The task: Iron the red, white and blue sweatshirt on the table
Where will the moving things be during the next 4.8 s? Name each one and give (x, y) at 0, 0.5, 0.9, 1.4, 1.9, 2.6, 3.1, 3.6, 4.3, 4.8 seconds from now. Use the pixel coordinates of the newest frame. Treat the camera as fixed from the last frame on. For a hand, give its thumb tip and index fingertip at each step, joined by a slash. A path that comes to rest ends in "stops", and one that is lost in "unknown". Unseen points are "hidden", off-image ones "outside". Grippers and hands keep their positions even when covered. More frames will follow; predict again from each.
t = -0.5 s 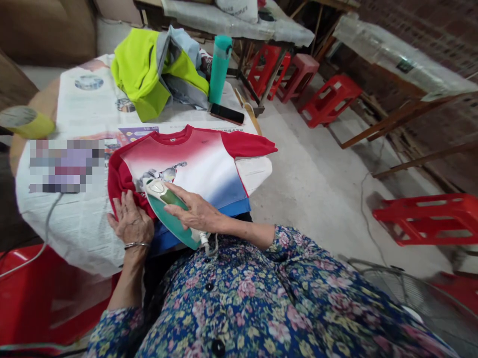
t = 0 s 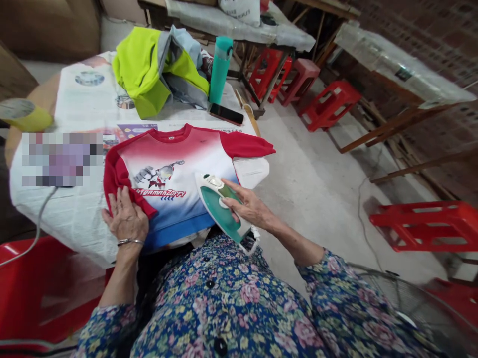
green and white steam iron: (226, 212) (177, 166) (201, 177) (243, 203) (229, 155) (233, 168) (244, 152) (254, 152) (234, 183) (226, 188)
left hand: (136, 202)/(123, 186) (138, 206)/(126, 187) (138, 204)/(125, 187) (166, 195)/(165, 179) (216, 199)/(213, 182) (212, 196)/(210, 180) (211, 194)/(209, 179) (211, 195)/(209, 179) (221, 204)/(207, 175) (219, 202)/(206, 175)
right hand: (218, 200)/(212, 182) (165, 152)/(162, 139) (192, 166)/(187, 151) (241, 193)/(238, 175) (225, 135)/(224, 128) (230, 152)/(230, 142) (245, 129)/(243, 128) (251, 128)/(255, 130) (228, 167)/(225, 153) unknown

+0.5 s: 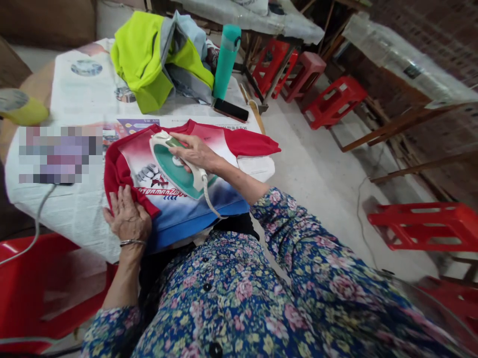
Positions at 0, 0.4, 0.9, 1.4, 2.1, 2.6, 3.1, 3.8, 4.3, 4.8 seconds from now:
green and white steam iron: (179, 164) (205, 176) (247, 203) (232, 153) (237, 167) (248, 150) (258, 150) (238, 182) (230, 188) (222, 193)
left hand: (139, 204)/(126, 185) (139, 202)/(126, 185) (168, 194)/(166, 177) (218, 197)/(215, 180) (215, 194)/(212, 178) (213, 193)/(211, 177) (213, 193)/(211, 177) (223, 203)/(209, 173) (221, 200)/(208, 173) (200, 227)/(197, 206)
right hand: (167, 150)/(164, 135) (196, 164)/(190, 148) (246, 193)/(242, 174) (229, 132)/(228, 125) (234, 150)/(234, 139) (250, 126)/(248, 125) (256, 125)/(260, 127) (233, 166)/(230, 151) unknown

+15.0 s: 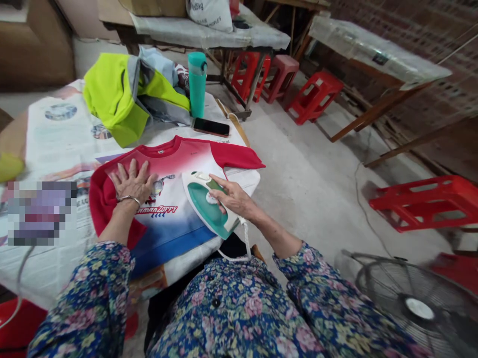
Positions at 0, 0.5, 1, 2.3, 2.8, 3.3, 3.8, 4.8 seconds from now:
green and white steam iron: (210, 203) (212, 202) (226, 210) (195, 190) (198, 176) (197, 171) (206, 194) (206, 191)
left hand: (153, 173)/(145, 163) (153, 172)/(145, 163) (152, 170)/(141, 161) (152, 170)/(140, 162) (153, 172)/(143, 163) (167, 190)/(163, 180) (197, 234)/(197, 213) (204, 234)/(207, 214)
right hand: (206, 192)/(201, 177) (205, 195)/(202, 175) (222, 204)/(216, 184) (182, 183)/(175, 167) (185, 164)/(185, 151) (186, 156)/(182, 149) (197, 183)/(191, 169) (199, 179)/(193, 164)

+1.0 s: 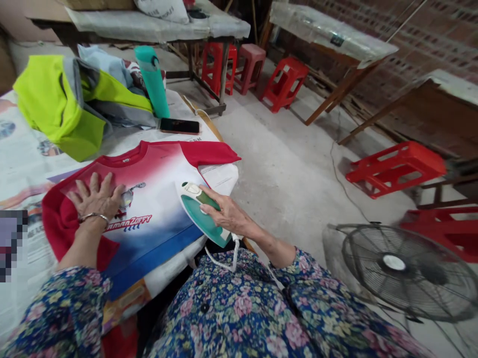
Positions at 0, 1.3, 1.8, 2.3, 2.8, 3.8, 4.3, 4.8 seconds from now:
green and white steam iron: (203, 212) (169, 197) (171, 182) (169, 176) (182, 199) (182, 196) (193, 179) (175, 178)
left hand: (121, 183)/(109, 175) (120, 183)/(107, 176) (122, 185)/(111, 177) (141, 202)/(137, 191) (183, 240)/(179, 220) (190, 239)/(190, 219) (194, 240)/(193, 220) (191, 240)/(197, 223)
right hand: (198, 207)/(190, 187) (152, 192)/(143, 176) (153, 171)/(153, 158) (153, 163)/(149, 156) (169, 189)/(162, 175) (171, 185)/(163, 170) (185, 167)/(181, 155) (163, 166)/(158, 155)

